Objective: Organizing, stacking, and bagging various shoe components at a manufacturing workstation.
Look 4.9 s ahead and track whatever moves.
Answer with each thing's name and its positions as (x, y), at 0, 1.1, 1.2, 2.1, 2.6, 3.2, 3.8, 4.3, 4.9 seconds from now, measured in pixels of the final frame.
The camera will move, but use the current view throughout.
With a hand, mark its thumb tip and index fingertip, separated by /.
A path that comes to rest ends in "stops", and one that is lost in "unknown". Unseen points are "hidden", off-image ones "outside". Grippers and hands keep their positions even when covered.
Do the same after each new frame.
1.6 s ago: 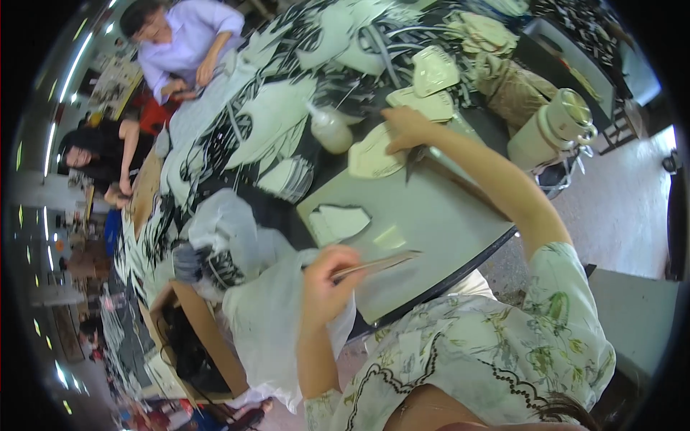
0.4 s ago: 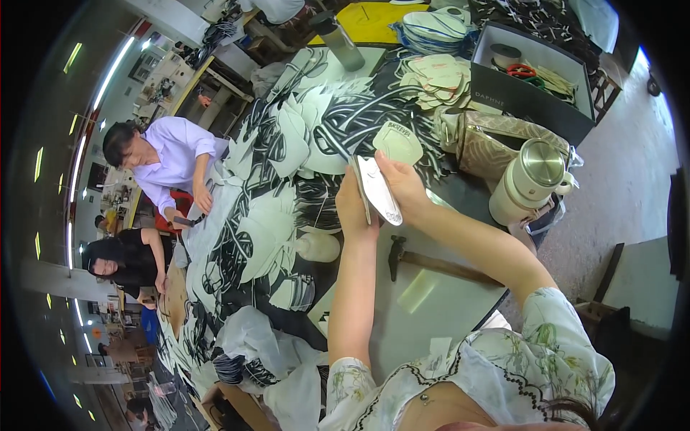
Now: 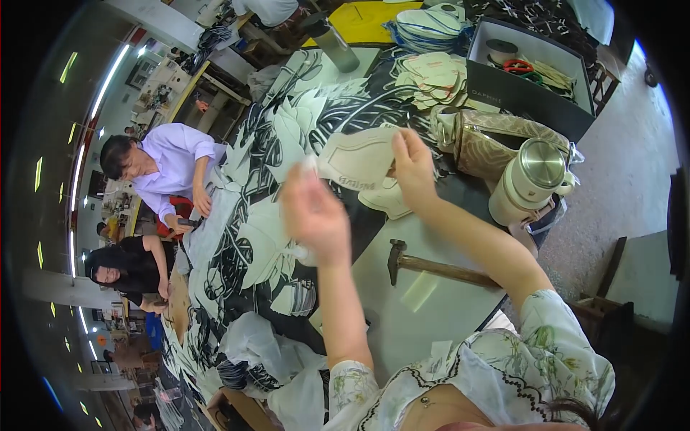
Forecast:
cream shoe template card: (357, 161) (411, 72) (409, 71) (443, 66) stops
cream shoe template card: (359, 158) (409, 76) (407, 75) hidden hidden hidden hidden hidden hidden
cream template card with red-printed back: (400, 152) (400, 152) (400, 152) (396, 152) (413, 152) (413, 216) (420, 213) (435, 205) (424, 193)
cream template card marked BKSTEVE3: (388, 201) (388, 201) (388, 201) (388, 201) (388, 201) (388, 201) (388, 201) (386, 191) (401, 334)
left hand: (325, 171)/(316, 168) (393, 74)/(375, 74) (399, 70)/(380, 70) (384, 160)/(374, 161) (395, 163)/(391, 157) (363, 203)/(364, 200) (380, 224)/(390, 216) (378, 201)/(359, 203) (382, 333)/(386, 313)
right hand: (396, 134)/(389, 144) (414, 234)/(410, 226) (413, 236)/(410, 229) (421, 233)/(415, 227) (454, 176)/(430, 172) (429, 205)/(422, 183) (436, 195)/(427, 178) (449, 189)/(448, 168) (444, 197)/(440, 167)

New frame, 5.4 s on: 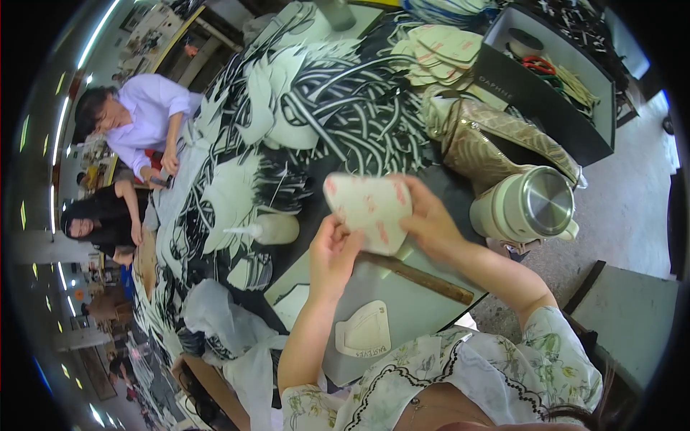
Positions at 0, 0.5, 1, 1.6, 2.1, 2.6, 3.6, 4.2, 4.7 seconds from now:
cream template card with red-printed back: (369, 210) (354, 188) stops
cream template card marked BNSTEVE3: hidden hidden hidden (363, 81) (367, 80) (372, 104) (398, 261) (278, 345) (285, 339)
bunch of black-and-white strapped shoe uppers: (340, 106) (340, 106) (334, 107) (345, 111) (350, 119) (349, 116) (318, 111) stops
left hand: (357, 228)/(353, 213) (378, 136)/(372, 131) (389, 114)/(379, 111) (373, 104)/(361, 111) (374, 91)/(349, 87) (349, 62)/(347, 62) (364, 263)/(359, 222) (282, 358)/(264, 339) (294, 349)/(281, 333)
right hand: (404, 224)/(393, 177) (605, 207)/(595, 206) (424, 89)/(401, 62) (434, 93)/(407, 55) (434, 92)/(412, 62) (435, 91)/(413, 62) (449, 221)/(393, 169) (388, 268)/(379, 238) (401, 226)/(390, 206)

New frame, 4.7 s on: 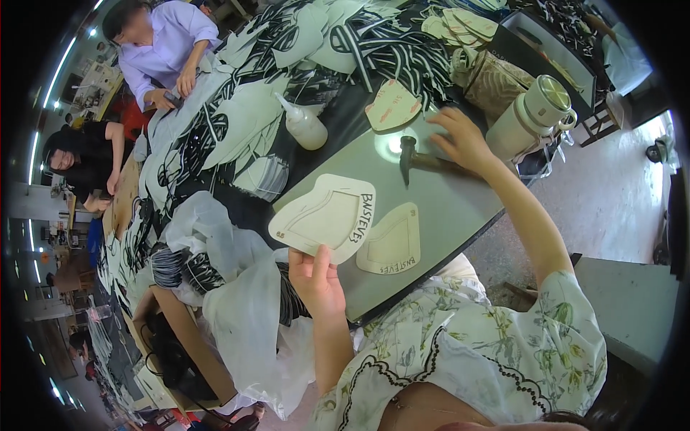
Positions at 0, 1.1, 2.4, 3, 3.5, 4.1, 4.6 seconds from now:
cream template card with red-printed back: (392, 106) (427, 66) (410, 56) stops
cream template card marked BNSTEVE3: (326, 218) (332, 167) (369, 167) (381, 124) (369, 145) (382, 136) (381, 136)
left hand: (323, 247)/(308, 229) (336, 197)/(315, 180) (372, 200)/(361, 185) (417, 257)/(372, 222) (417, 249)/(365, 210) (316, 217)/(288, 192) (301, 221)/(296, 222)
right hand: (435, 143)/(429, 122) (451, 80)/(444, 79) (391, 159)/(386, 152) (399, 114)/(395, 101) (380, 133)/(363, 113) (394, 124)/(383, 103) (394, 126)/(380, 107)

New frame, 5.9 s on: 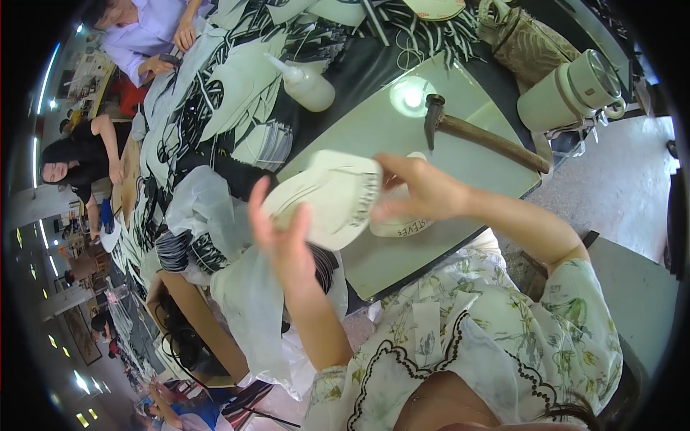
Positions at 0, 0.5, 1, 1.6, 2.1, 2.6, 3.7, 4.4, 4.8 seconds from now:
cream template card marked BKSTEVE3: (401, 215) (397, 187) (413, 63) (426, 61) stops
cream template card marked BNSTEVE3: (326, 199) (345, 246) (411, 213) (399, 210) (402, 202) (408, 201) (415, 205) stops
thick bundle of white shoe pieces: (264, 144) (264, 144) (264, 144) (264, 144) (264, 144) (264, 144) (354, 129) (379, 124) (382, 114)
left hand: (310, 206)/(271, 178) (330, 247)/(289, 223) (390, 212)/(367, 197) (338, 209)/(311, 187) (311, 273)/(303, 261) (243, 146)/(217, 157) (336, 160)/(331, 146) (348, 62)/(339, 63) (354, 60)/(333, 41)
right hand: (383, 211)/(366, 171) (429, 195)/(387, 145) (429, 77)/(422, 43) (442, 229)/(430, 221) (448, 221)/(434, 210) (446, 210)/(439, 197) (369, 119)/(348, 123) (382, 138)/(386, 103) (382, 105)/(383, 101)

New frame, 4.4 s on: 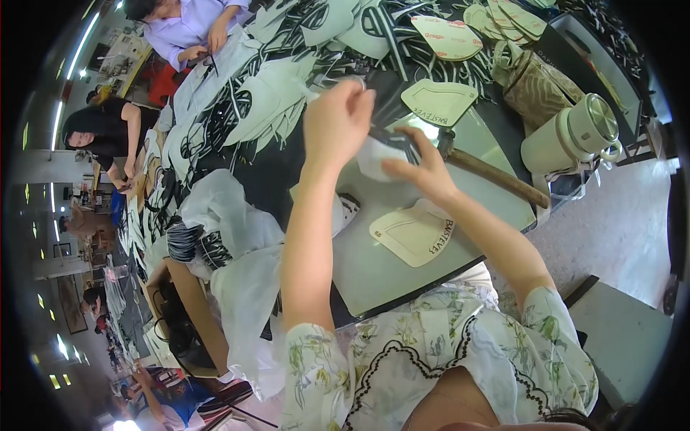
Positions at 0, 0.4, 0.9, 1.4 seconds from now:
single white black-edged shoe piece: (325, 213) (325, 213) (325, 213) (338, 198)
thick bundle of white shoe pieces: (386, 156) (390, 147) stops
left hand: (363, 98)/(356, 97) (370, 94)/(354, 74) (333, 215)/(299, 189) (342, 223)/(326, 184)
right hand: (386, 170)/(395, 137) (390, 139)/(394, 135) (393, 143)/(398, 112) (431, 233)/(425, 194)

